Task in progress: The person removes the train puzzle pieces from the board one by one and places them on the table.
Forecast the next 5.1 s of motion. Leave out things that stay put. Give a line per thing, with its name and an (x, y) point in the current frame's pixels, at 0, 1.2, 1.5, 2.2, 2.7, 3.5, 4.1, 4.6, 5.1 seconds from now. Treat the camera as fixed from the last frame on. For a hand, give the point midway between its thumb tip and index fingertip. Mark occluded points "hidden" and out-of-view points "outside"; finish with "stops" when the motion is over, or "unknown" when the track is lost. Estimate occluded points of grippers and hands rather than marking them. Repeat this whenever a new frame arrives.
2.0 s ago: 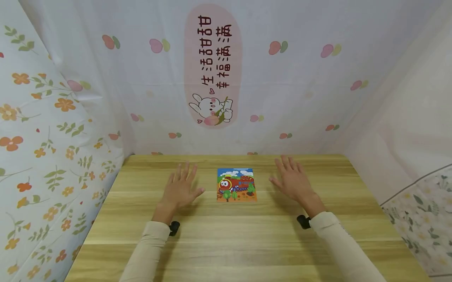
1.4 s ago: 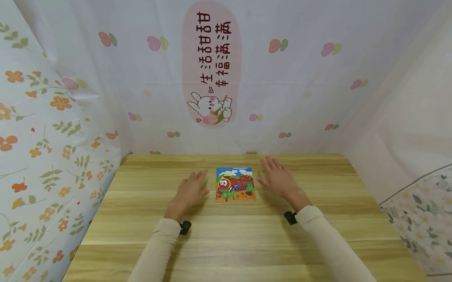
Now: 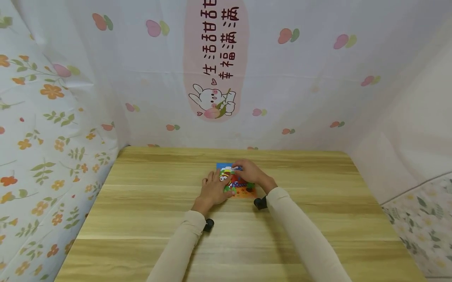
puzzle piece with cloud and yellow train roof: (225, 171) (225, 171) (225, 171) (224, 170) (226, 170) (230, 168) (252, 167) (262, 169) (261, 170)
right hand: (235, 170) (230, 169) (231, 169) (231, 168) (230, 167) (235, 160) (258, 161) (268, 164) (267, 165)

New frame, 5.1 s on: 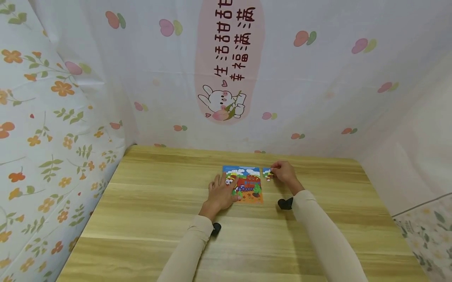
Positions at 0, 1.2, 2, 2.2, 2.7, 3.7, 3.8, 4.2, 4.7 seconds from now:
puzzle piece with blue sky and clouds: (241, 173) (241, 173) (241, 173) (241, 173) (241, 171) (241, 172) (241, 172) (243, 171) (253, 169)
right hand: (274, 170) (271, 167) (248, 171) (248, 171) (247, 170) (246, 170) (246, 169) (249, 167) (260, 166)

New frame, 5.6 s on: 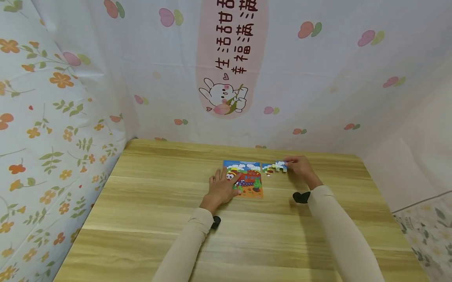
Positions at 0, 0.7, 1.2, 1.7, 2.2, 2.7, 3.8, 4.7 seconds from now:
puzzle piece with cloud and red carriage: (254, 169) (254, 169) (254, 169) (254, 169) (254, 169) (254, 169) (252, 168) (265, 166)
right hand: (287, 163) (287, 167) (286, 167) (285, 165) (269, 166) (257, 167) (255, 165) (268, 161)

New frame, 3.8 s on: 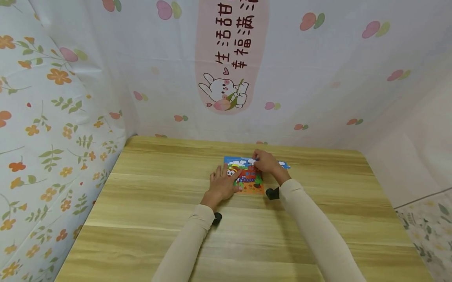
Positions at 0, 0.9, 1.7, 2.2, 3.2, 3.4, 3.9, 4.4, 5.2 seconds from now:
puzzle piece with cloud and red carriage: (254, 164) (267, 162) (288, 164) (297, 167) stops
right hand: (256, 161) (269, 157) (292, 159) (302, 163) (301, 165) (301, 165) (303, 163) (289, 162) (251, 165)

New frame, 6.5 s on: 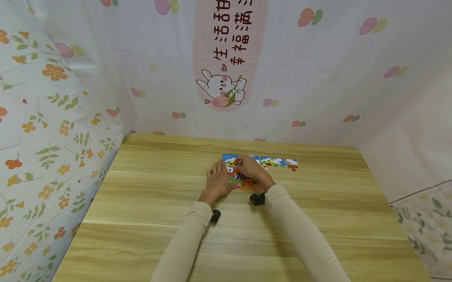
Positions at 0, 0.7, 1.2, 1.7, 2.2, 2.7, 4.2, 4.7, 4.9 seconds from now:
puzzle piece with train face: (231, 169) (232, 169) (233, 169) (249, 167) (259, 169) (266, 171) stops
right hand: (237, 167) (236, 167) (237, 166) (254, 164) (266, 167) (273, 170) (276, 170) (267, 169) (262, 169)

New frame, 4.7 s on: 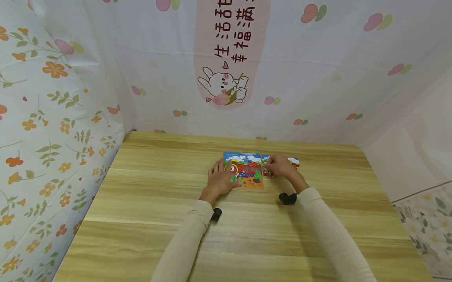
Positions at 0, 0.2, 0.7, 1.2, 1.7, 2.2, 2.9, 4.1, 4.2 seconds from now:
puzzle piece with red train body and blue wheels: (243, 170) (243, 170) (243, 170) (243, 170) (243, 170) (250, 170) (274, 168) (283, 171) (282, 172)
right hand: (269, 168) (264, 168) (248, 165) (246, 167) (246, 165) (254, 164) (278, 163) (289, 169) (289, 169)

